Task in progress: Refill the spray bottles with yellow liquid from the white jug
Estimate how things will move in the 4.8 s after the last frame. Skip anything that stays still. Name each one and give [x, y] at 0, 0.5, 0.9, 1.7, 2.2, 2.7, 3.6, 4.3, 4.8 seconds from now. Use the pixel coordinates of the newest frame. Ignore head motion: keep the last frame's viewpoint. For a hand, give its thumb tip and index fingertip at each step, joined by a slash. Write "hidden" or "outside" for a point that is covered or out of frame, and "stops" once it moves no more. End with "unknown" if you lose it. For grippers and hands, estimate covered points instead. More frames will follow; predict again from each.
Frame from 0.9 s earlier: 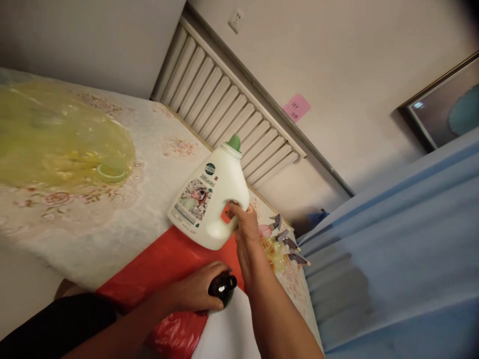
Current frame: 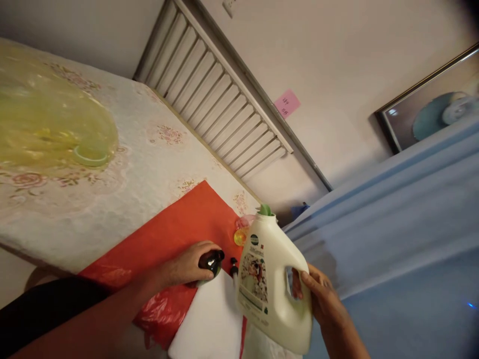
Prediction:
white jug with green spout: [272, 283] [279, 316] [281, 320] [282, 319] [285, 318] [286, 317] [287, 314] stops
left hand: [207, 275]/[223, 254] [208, 274]/[222, 253] [210, 265]/[220, 254] stops
right hand: [300, 271]/[294, 277] [308, 301]/[295, 303] [299, 306]/[283, 289] [291, 301]/[275, 282] [292, 297]/[275, 279] [293, 294]/[275, 278] [292, 291]/[276, 275] stops

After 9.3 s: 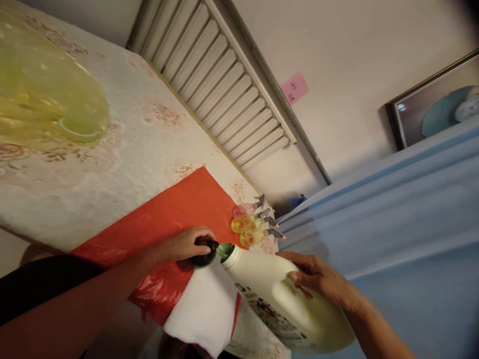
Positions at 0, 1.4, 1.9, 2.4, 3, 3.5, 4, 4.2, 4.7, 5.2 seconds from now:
white jug with green spout: [284, 298] [285, 298] [284, 298] [285, 297] [285, 297] [284, 297] [284, 297] [284, 297] [277, 303] [269, 263]
right hand: [288, 275]/[273, 260] [287, 275]/[273, 259] [287, 274]/[272, 259] [287, 274]/[273, 260] [287, 274]/[272, 259] [287, 274]/[272, 260] [287, 274]/[272, 259] [287, 274]/[273, 260] [286, 284]/[272, 266] [288, 253]/[286, 248]

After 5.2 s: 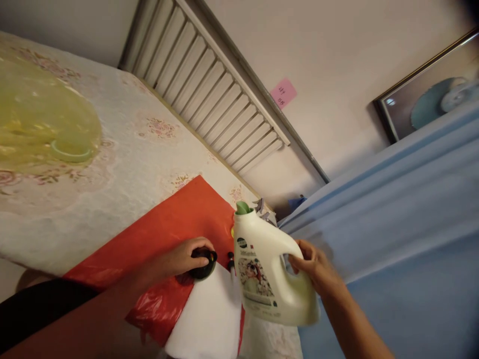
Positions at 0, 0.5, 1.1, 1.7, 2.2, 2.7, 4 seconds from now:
white jug with green spout: [269, 271] [226, 203] [196, 206] [197, 202] stops
left hand: [206, 261]/[214, 253] [205, 262]/[213, 252] [206, 264]/[214, 254] [209, 259]/[213, 249] [217, 259]/[214, 248] [219, 260]/[214, 247] [213, 259]/[210, 247]
right hand: [288, 258]/[287, 254] [244, 217]/[245, 210] [216, 222]/[218, 213] [227, 308]/[224, 302] [226, 319]/[221, 312] stops

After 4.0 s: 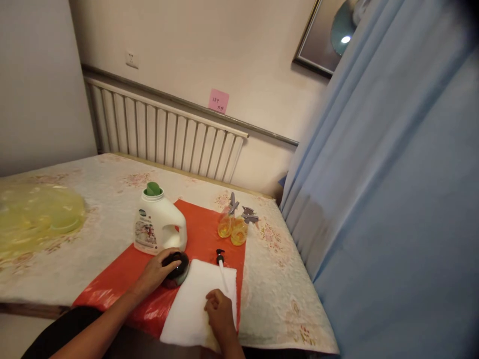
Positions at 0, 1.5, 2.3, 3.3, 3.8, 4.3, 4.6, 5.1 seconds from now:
dark round bottle: [174, 268] [170, 277] stops
left hand: [179, 260]/[180, 252] [175, 269]/[176, 261] stops

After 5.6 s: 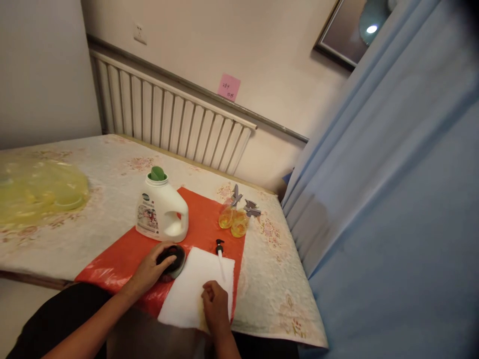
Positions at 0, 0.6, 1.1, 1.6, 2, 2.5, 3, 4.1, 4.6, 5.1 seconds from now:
black pump head with white tube: [220, 249] [220, 249] [220, 249] [219, 251] [219, 246] [212, 229] [190, 226] [181, 247] stops
right hand: [208, 294]/[202, 289] [209, 294]/[202, 289] [208, 294]/[202, 290] [219, 260]/[219, 258] [215, 249]/[218, 248] [205, 231]/[206, 229] [179, 232]/[179, 225] [170, 254]/[173, 249] [170, 255]/[171, 251] [168, 252]/[175, 248]

